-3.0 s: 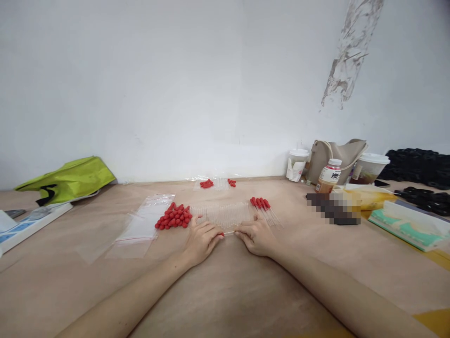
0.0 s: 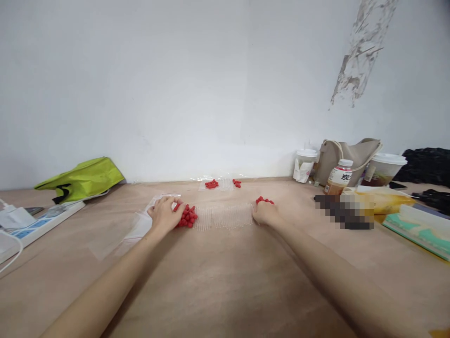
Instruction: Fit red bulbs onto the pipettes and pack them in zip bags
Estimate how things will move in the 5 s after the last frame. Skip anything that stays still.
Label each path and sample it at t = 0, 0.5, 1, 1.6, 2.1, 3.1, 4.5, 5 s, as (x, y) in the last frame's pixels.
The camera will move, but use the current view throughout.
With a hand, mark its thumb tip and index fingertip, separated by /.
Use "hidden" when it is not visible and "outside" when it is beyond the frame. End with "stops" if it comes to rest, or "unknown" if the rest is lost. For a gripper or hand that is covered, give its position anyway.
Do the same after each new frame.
red rubber bulb: hidden hidden hidden (217, 240) (220, 244) (221, 249) (255, 204) (254, 205)
clear glass pipette: hidden (252, 208) (256, 215) (237, 235) (233, 242) (232, 247) hidden hidden
right hand: (255, 212)/(257, 213) (258, 213)/(259, 218) (261, 221)/(262, 222) (248, 237)/(241, 237) (243, 242)/(237, 243) (238, 245)/(240, 251) (254, 209)/(257, 214) (254, 209)/(256, 212)

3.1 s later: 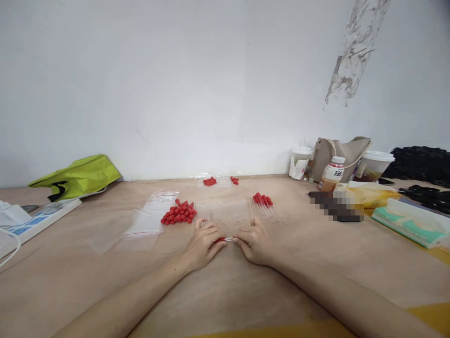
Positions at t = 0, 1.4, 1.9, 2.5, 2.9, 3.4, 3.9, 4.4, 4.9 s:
red rubber bulb: (221, 240) (252, 199) stops
clear glass pipette: (231, 239) hidden hidden hidden (258, 211) stops
red rubber bulb: hidden hidden hidden (182, 186) (215, 227) (218, 230) (219, 235) (220, 240) (222, 224)
clear glass pipette: hidden hidden hidden (259, 211) (238, 221) (233, 228) (233, 234) (232, 238) (236, 229)
left hand: (226, 241)/(225, 243) (218, 238)/(219, 239) (180, 195)/(174, 198) (187, 183)/(186, 181) (220, 232)/(213, 230) (222, 234)/(224, 229) (224, 236)/(225, 238) (227, 242)/(226, 242) (218, 233)/(220, 222)
right hand: (236, 238)/(238, 244) (252, 204)/(254, 210) (251, 205)/(253, 207) (261, 213)/(258, 213) (247, 224)/(242, 225) (241, 230)/(237, 232) (239, 234)/(235, 238) (238, 236)/(238, 242) (242, 231)/(243, 234)

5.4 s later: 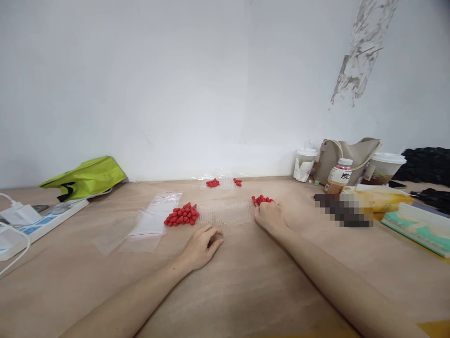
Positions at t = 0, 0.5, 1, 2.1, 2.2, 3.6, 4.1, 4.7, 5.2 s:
left hand: (221, 239)/(224, 237) (221, 239)/(223, 241) (221, 240)/(223, 241) (196, 205)/(193, 204) (196, 205)/(193, 205) (226, 235)/(227, 236) (227, 238)/(229, 242) (228, 241)/(228, 242) (226, 239)/(227, 236)
right hand: (257, 205)/(261, 212) (260, 207)/(264, 212) (253, 212)/(256, 217) (256, 232)/(257, 237) (254, 234)/(257, 238) (246, 233)/(240, 236) (244, 235)/(243, 239) (241, 237)/(244, 247) (244, 233)/(243, 236)

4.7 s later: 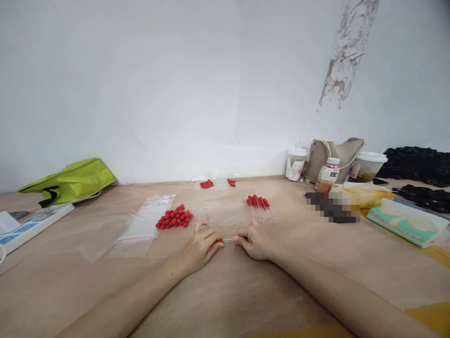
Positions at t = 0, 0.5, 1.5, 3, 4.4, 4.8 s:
red rubber bulb: (219, 241) (216, 235) (214, 239) (245, 201) stops
clear glass pipette: (230, 240) (231, 233) (227, 238) hidden hidden (250, 213)
clear glass pipette: hidden hidden hidden hidden (250, 211) (230, 234)
right hand: (235, 237)/(238, 248) (238, 233)/(236, 236) (233, 237)/(233, 242) (245, 206)/(246, 212) (251, 214)/(246, 210) (239, 235)/(234, 236)

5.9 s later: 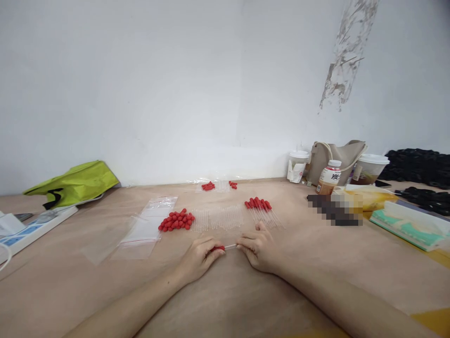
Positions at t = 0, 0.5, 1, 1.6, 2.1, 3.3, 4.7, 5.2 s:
red rubber bulb: (219, 248) (218, 251) (242, 213) (247, 203) stops
clear glass pipette: (232, 246) (230, 249) (252, 223) hidden hidden hidden (253, 216) (253, 216)
red rubber bulb: hidden hidden hidden hidden hidden (192, 217) (211, 239) (215, 241)
clear glass pipette: hidden hidden hidden hidden hidden (249, 222) (234, 234) (234, 237)
left hand: (223, 250)/(225, 253) (224, 253)/(225, 254) (214, 243)/(216, 242) (214, 245)/(216, 245) (213, 244)/(216, 245) (195, 216)/(196, 215) (214, 242)/(218, 240) (218, 241)/(220, 243)
right hand: (241, 245)/(238, 249) (237, 248)/(239, 255) (254, 225)/(254, 228) (253, 208)/(252, 208) (249, 208)/(251, 210) (251, 224)/(251, 225) (246, 235)/(237, 234) (243, 237)/(237, 238)

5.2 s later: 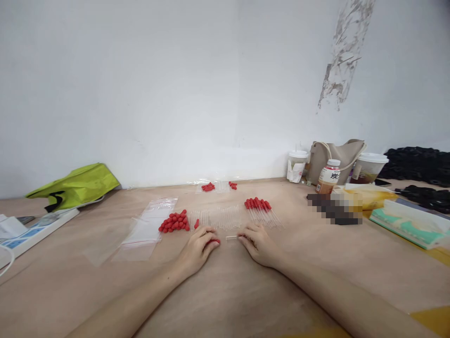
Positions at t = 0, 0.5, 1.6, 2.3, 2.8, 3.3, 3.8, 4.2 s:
red rubber bulb: (215, 241) (220, 240) (221, 248) (246, 201) stops
clear glass pipette: (233, 238) (232, 237) (232, 247) (253, 211) hidden hidden hidden (248, 215)
red rubber bulb: hidden hidden (197, 234) (197, 234) (197, 234) (197, 234) (205, 234) (215, 240)
clear glass pipette: hidden hidden hidden hidden hidden hidden (239, 200) (234, 232)
left hand: (217, 241)/(220, 244) (222, 241)/(224, 243) (225, 248)/(225, 252) (220, 250)/(225, 252) (220, 249)/(226, 252) (198, 236)/(195, 233) (204, 235)/(209, 231) (219, 242)/(217, 246)
right hand: (242, 237)/(237, 239) (243, 238)/(237, 238) (238, 245)/(238, 251) (253, 207)/(253, 207) (245, 207)/(244, 210) (242, 212)/(242, 211) (244, 207)/(244, 208) (242, 237)/(234, 237)

